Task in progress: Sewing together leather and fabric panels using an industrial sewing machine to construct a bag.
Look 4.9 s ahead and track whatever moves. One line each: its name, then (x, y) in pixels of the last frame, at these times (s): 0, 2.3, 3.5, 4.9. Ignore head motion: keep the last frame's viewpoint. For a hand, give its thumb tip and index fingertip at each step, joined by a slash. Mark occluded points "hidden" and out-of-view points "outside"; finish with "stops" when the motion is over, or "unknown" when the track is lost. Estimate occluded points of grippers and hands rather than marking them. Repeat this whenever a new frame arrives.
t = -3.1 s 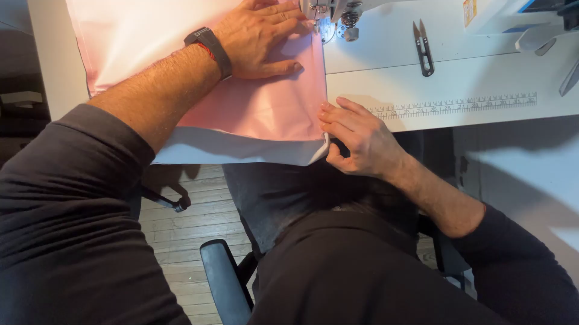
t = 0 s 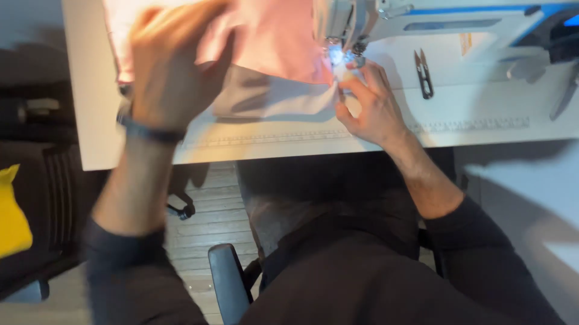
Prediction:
pink, grey and black bag panels: (237, 50) (270, 78) (230, 62) (217, 67)
left hand: (231, 48)/(215, 14) (186, 39)/(176, 34) (325, 104)/(334, 79) (323, 113)/(327, 89)
right hand: (341, 106)/(343, 88) (325, 148)/(322, 133) (342, 105)/(347, 84) (343, 104)/(333, 77)

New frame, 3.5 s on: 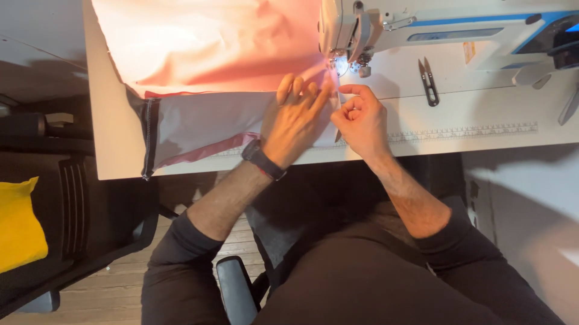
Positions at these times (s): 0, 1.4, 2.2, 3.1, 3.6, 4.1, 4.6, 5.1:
pink, grey and black bag panels: (222, 72) (208, 78) (220, 54) (236, 47) (245, 34) (272, 27) (206, 43) (205, 44)
left hand: (319, 113)/(328, 88) (318, 122)/(321, 98) (316, 100)/(318, 75) (310, 86)/(309, 73) unknown
right hand: (337, 113)/(343, 91) (338, 112)/(327, 86) (336, 120)/(329, 97) (317, 91)/(320, 86) (312, 92)/(312, 83) (326, 106)/(324, 85) (308, 108)/(312, 76) (310, 106)/(314, 72)

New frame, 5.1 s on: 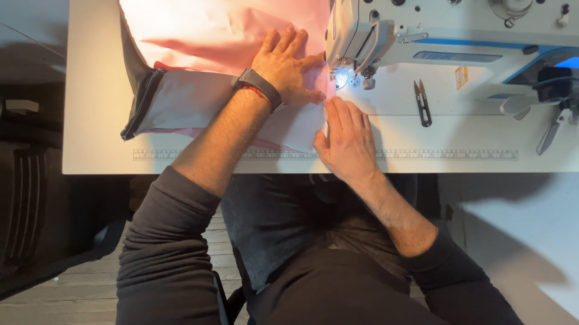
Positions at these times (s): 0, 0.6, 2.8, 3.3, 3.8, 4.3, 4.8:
pink, grey and black bag panels: (222, 63) (217, 67) (300, 83) (303, 100) (262, 122) (219, 117) (216, 114)
right hand: (321, 135)/(329, 103) (318, 132)/(328, 99) (341, 133)/(346, 126) (316, 149)/(310, 138) (318, 181)/(310, 172) (330, 179)/(326, 166) (332, 169)/(339, 172)

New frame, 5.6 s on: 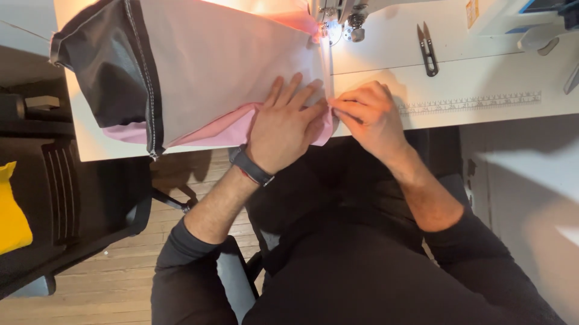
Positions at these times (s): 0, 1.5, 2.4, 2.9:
pink, grey and black bag panels: (199, 68) (199, 78) (192, 79) (192, 74)
left hand: (319, 125)/(326, 106) (312, 117)/(319, 101) (314, 125)/(315, 109) (325, 102)/(331, 61)
right hand: (337, 114)/(332, 101) (333, 113)/(344, 122) (323, 131)/(322, 111) (317, 134)/(326, 110)

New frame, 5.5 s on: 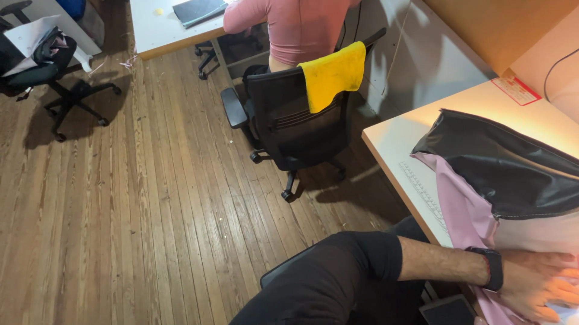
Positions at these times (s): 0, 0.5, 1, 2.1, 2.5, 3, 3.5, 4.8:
pink, grey and black bag panels: (511, 203) hidden hidden (559, 202) (555, 202) stops

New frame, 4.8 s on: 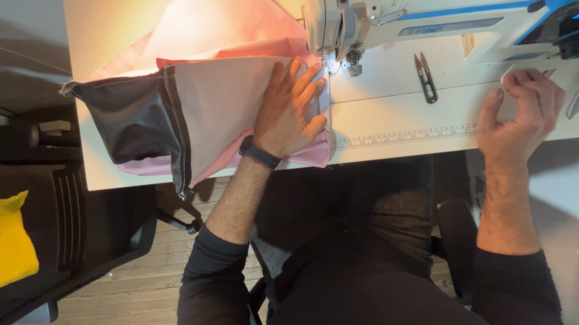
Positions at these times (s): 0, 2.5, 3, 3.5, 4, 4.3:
pink, grey and black bag panels: (208, 99) (267, 124) (229, 163) (206, 145) (209, 139) (208, 136)
right hand: (502, 102)/(506, 90) (344, 180)/(332, 172) (330, 199)/(331, 182) (333, 199)/(342, 181) (335, 199)/(337, 197) (339, 152)/(336, 139)

